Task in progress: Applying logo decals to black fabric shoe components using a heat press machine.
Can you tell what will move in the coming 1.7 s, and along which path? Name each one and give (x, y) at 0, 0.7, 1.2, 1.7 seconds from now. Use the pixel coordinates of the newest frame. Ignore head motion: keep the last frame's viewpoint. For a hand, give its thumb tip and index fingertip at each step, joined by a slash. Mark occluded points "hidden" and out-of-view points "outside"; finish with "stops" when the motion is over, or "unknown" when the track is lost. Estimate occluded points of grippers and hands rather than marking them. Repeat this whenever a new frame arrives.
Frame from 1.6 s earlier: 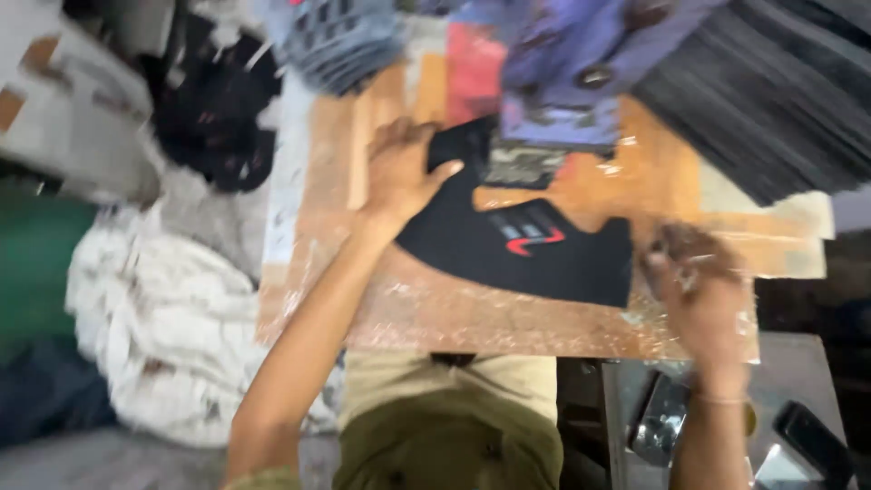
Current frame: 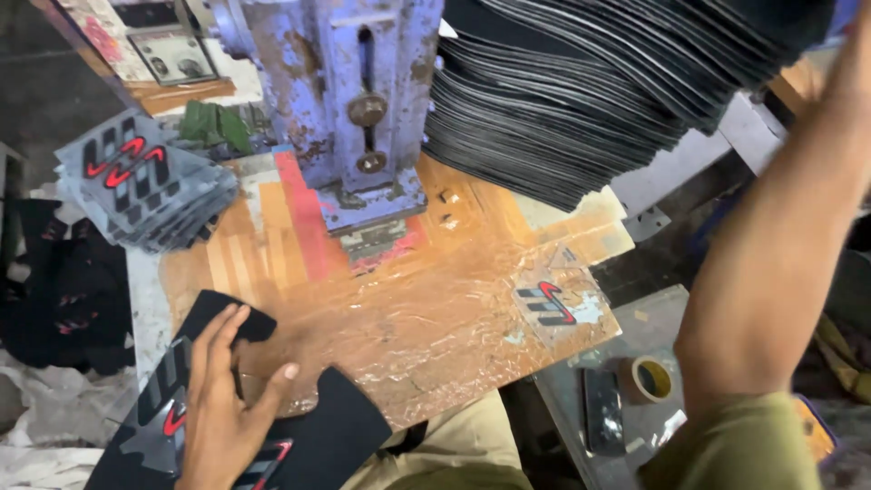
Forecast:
black fabric shoe upper with logo and film: (170, 442) (163, 485) stops
black fabric shoe upper with logo: hidden (364, 368) (336, 311) (337, 318)
clear logo decal with red swoosh: (548, 304) (548, 304) (548, 304) (583, 325)
left hand: (294, 368)/(242, 311) (381, 370)/(332, 305) (356, 277)/(306, 237) (363, 325)/(346, 282)
right hand: (810, 50)/(795, 11) (450, 357)/(450, 306) (425, 261)/(433, 220) (616, 343)/(618, 350)

